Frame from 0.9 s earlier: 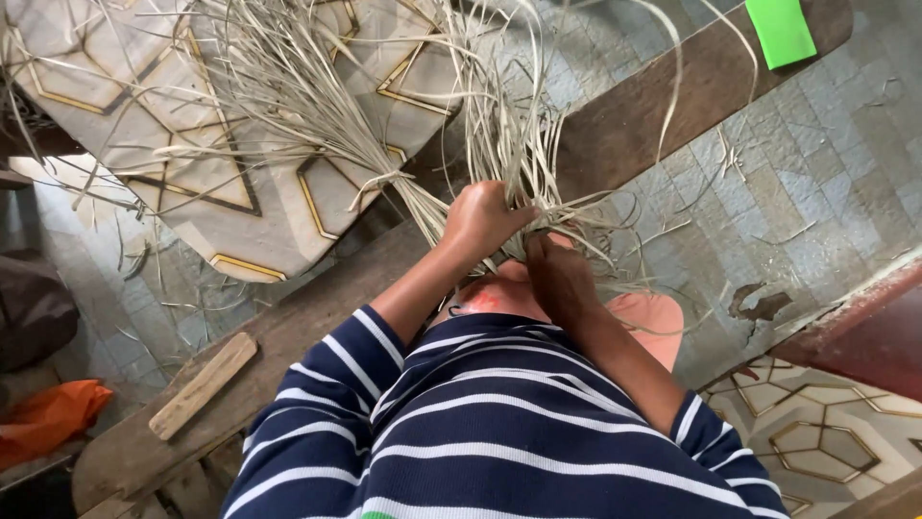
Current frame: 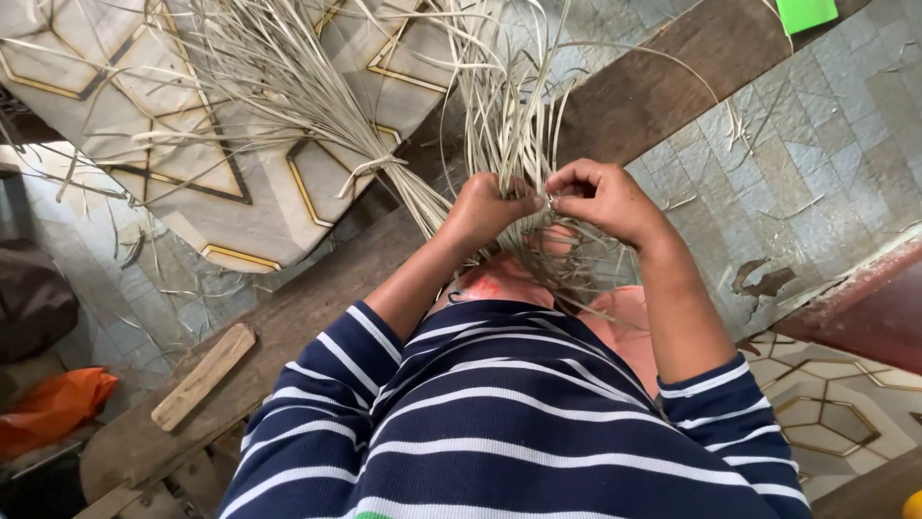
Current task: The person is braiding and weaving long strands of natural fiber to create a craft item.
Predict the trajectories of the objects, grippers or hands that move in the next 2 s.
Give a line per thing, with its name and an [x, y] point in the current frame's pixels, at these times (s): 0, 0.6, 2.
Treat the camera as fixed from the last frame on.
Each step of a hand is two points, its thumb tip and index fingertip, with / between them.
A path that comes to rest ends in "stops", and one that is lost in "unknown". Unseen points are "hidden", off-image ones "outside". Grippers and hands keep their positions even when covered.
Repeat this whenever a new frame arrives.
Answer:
left hand: [542, 202]/[538, 204] [539, 207]/[541, 195] [551, 224]/[549, 215]

